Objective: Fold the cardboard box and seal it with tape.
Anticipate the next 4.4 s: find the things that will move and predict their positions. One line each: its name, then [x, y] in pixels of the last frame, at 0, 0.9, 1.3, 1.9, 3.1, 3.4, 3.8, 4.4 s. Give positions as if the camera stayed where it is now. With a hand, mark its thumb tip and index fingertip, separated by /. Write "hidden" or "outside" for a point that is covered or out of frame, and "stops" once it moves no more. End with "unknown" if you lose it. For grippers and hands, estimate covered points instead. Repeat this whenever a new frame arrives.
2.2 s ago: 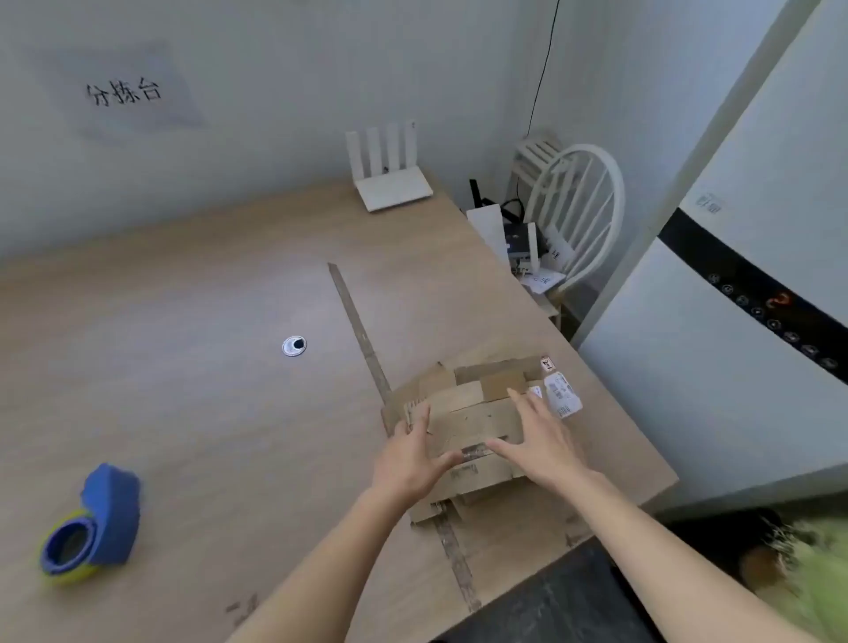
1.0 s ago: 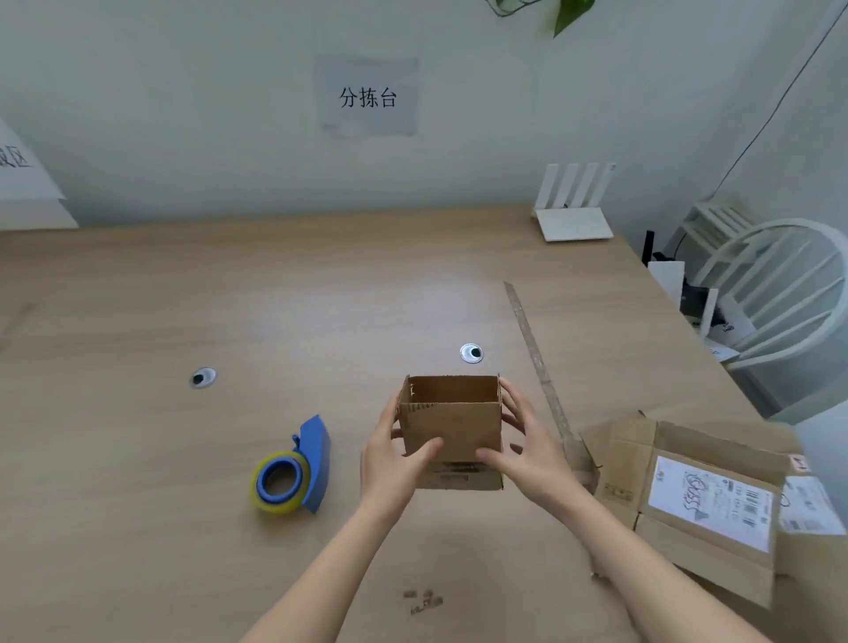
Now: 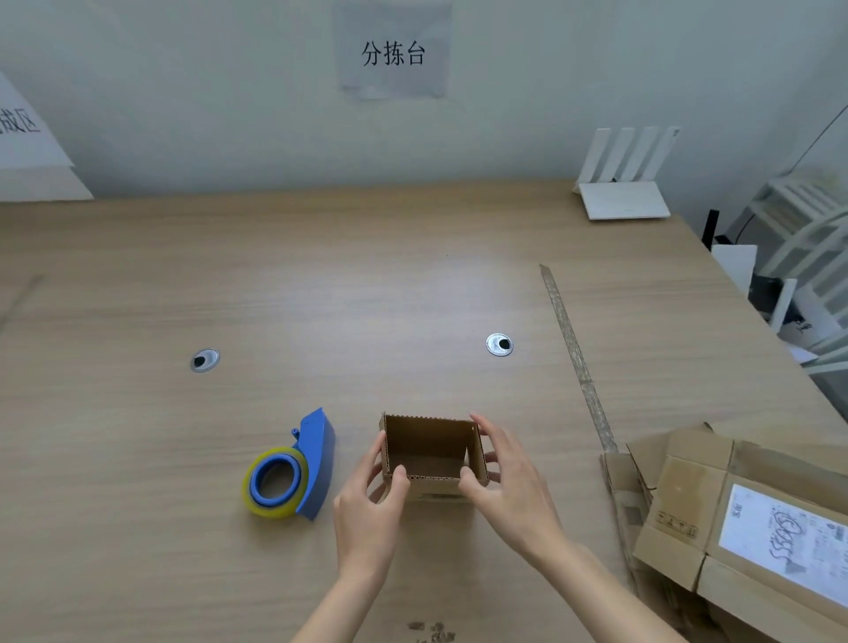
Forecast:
small brown cardboard box: [432, 457] [428, 453] [429, 458] [419, 456] [412, 457] [419, 460] [435, 465] [440, 473]
blue tape dispenser with yellowish tape roll: [292, 471] [292, 471] [292, 471] [292, 471] [319, 444] [352, 460] [378, 455] [379, 462]
left hand: [402, 467]/[385, 430] [398, 459]/[397, 444] [403, 446]/[391, 415] [400, 449]/[391, 422] [326, 468]/[334, 406] [356, 466]/[369, 408] [385, 456]/[403, 402] [403, 449]/[406, 398]
right hand: [462, 471]/[467, 415] [448, 463]/[450, 437] [457, 452]/[460, 410] [436, 458]/[434, 424] [431, 456]/[429, 421] [432, 461]/[433, 431] [450, 438]/[431, 432] [475, 435]/[476, 442]

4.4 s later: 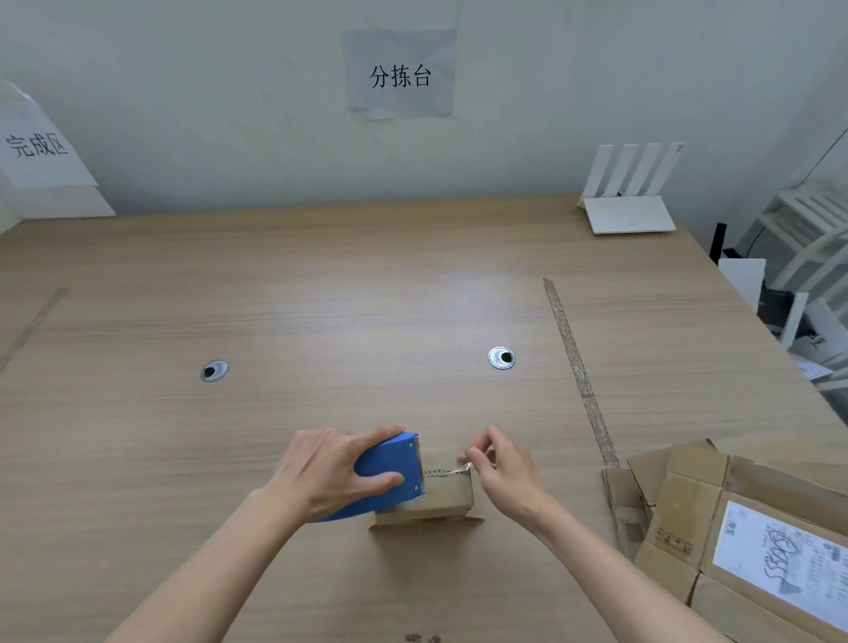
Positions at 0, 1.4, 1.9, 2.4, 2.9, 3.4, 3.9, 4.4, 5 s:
small brown cardboard box: [437, 488] [446, 492] [445, 491] [434, 499] [420, 487] [419, 487] [420, 467] [423, 498] [422, 495]
blue tape dispenser with yellowish tape roll: [376, 476] [393, 480] [392, 483] [386, 477] [321, 495] [331, 506] [305, 476] [297, 493] [297, 493]
left hand: [398, 463]/[403, 413] [410, 470]/[416, 425] [409, 475]/[414, 426] [414, 465]/[415, 421] [353, 480]/[357, 444] [371, 494]/[363, 472] [322, 506]/[323, 445] [401, 465]/[395, 436] [408, 453]/[392, 417]
right hand: [473, 450]/[473, 457] [476, 479]/[479, 486] [478, 478]/[485, 470] [445, 495]/[442, 443] [442, 497]/[441, 441] [443, 500]/[438, 445] [427, 494]/[436, 453] [414, 523]/[427, 458] [406, 538]/[432, 456]

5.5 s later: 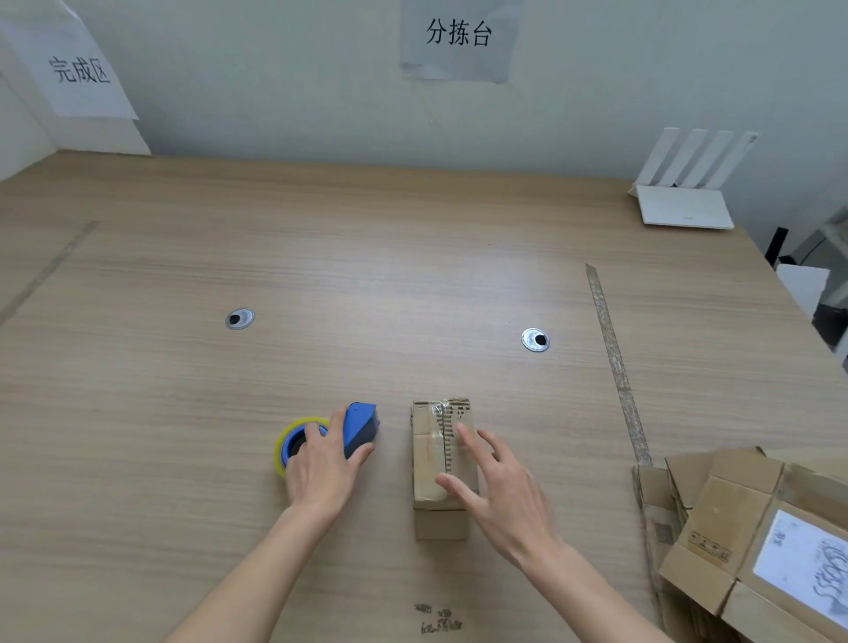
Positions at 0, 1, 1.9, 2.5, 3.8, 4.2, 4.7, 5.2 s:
small brown cardboard box: [443, 464] [444, 466] [444, 466] [444, 466] [436, 451] [438, 453] [435, 448] [487, 465]
blue tape dispenser with yellowish tape roll: [331, 439] [332, 367] [348, 490] [373, 492] [367, 486] [364, 460] [342, 459] [327, 469]
left hand: [366, 440]/[340, 405] [361, 397]/[368, 331] [387, 472]/[379, 443] [403, 474]/[391, 447] [400, 475]/[358, 465] [389, 450]/[365, 421] [373, 471]/[351, 435] [469, 496]/[465, 415]
right hand: [443, 474]/[462, 419] [399, 357]/[401, 360] [497, 479]/[504, 485] [475, 487]/[481, 498] [426, 472]/[468, 407] [428, 470]/[473, 409] [426, 492]/[470, 409] [533, 482]/[489, 411]

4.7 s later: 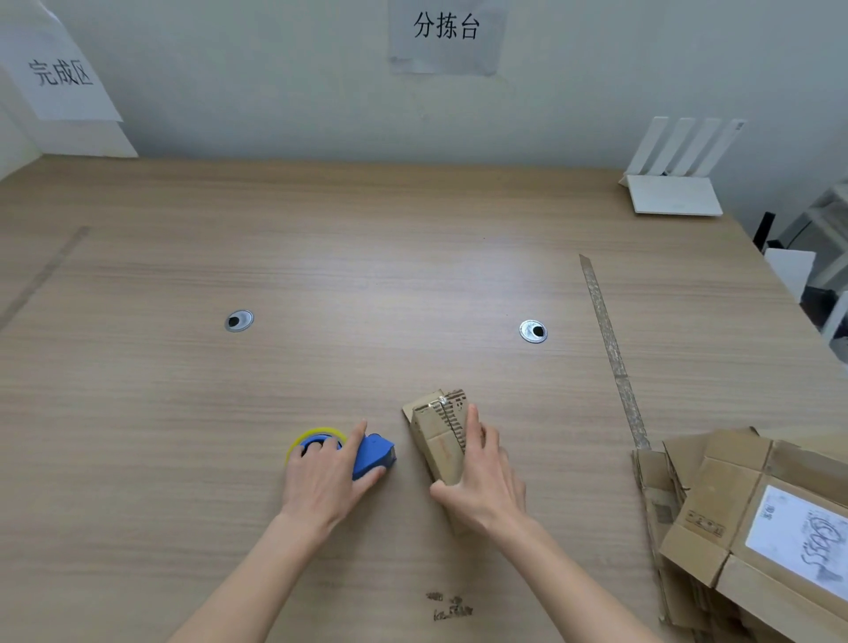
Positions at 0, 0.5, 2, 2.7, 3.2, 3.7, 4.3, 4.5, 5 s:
small brown cardboard box: [441, 440] [492, 455] [472, 438] [480, 450] [480, 450] [480, 450] [488, 428] [483, 428] [476, 424]
blue tape dispenser with yellowish tape roll: [350, 455] [335, 466] [342, 459] [390, 410] [384, 464] [394, 462] [417, 463] [406, 465] [413, 468]
left hand: [380, 465]/[357, 432] [475, 486]/[468, 407] [387, 459]/[360, 418] [410, 408]/[402, 360] [412, 431]/[408, 405] [422, 432]/[416, 415] [440, 443]/[433, 421] [432, 443]/[427, 421] [437, 450]/[402, 450]
right hand: [434, 483]/[473, 401] [537, 470]/[491, 403] [481, 425]/[487, 382] [428, 384]/[424, 385] [513, 442]/[515, 448] [514, 449]/[514, 457] [461, 444]/[487, 403] [462, 455]/[498, 401] [462, 453]/[497, 400]

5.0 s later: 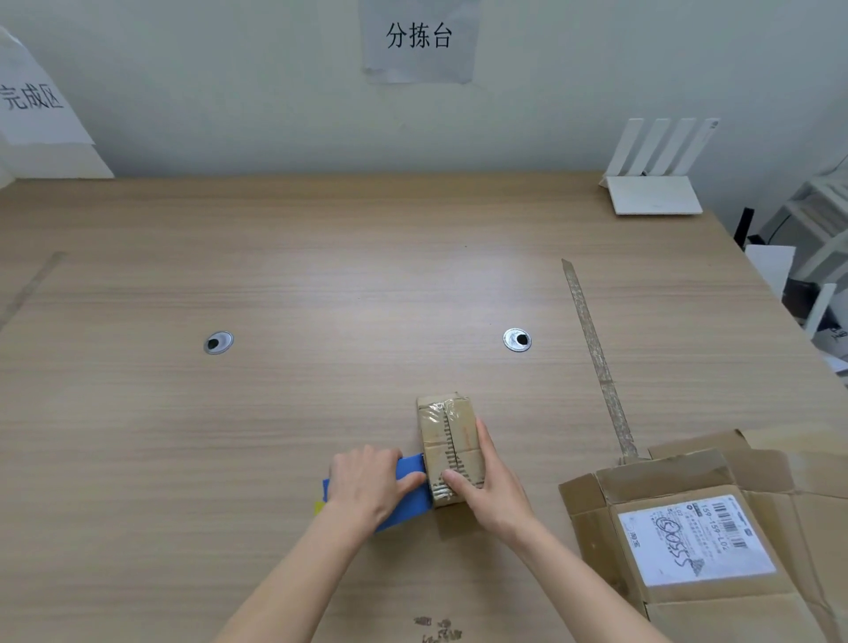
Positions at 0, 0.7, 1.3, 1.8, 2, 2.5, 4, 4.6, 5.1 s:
small brown cardboard box: [449, 451] [438, 452] [444, 348] outside hidden hidden outside outside outside
blue tape dispenser with yellowish tape roll: [392, 493] [346, 465] [345, 476] stops
left hand: [420, 470]/[385, 471] [376, 485]/[364, 438] [421, 328]/[417, 335] outside unknown
right hand: [444, 472]/[480, 415] [419, 470]/[477, 409] [418, 397]/[467, 334] outside outside unknown

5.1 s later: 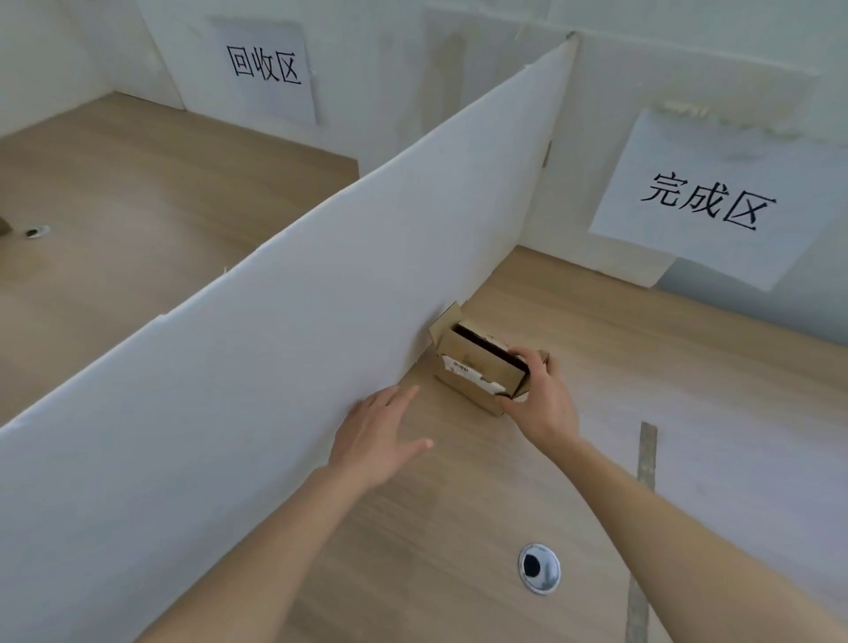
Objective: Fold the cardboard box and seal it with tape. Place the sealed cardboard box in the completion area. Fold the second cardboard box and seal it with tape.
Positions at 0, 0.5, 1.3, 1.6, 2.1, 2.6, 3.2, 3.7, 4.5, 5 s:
left hand: [431, 435]/[412, 377] [509, 455]/[482, 369] unknown
right hand: [497, 399]/[507, 352] [591, 440]/[620, 348] unknown

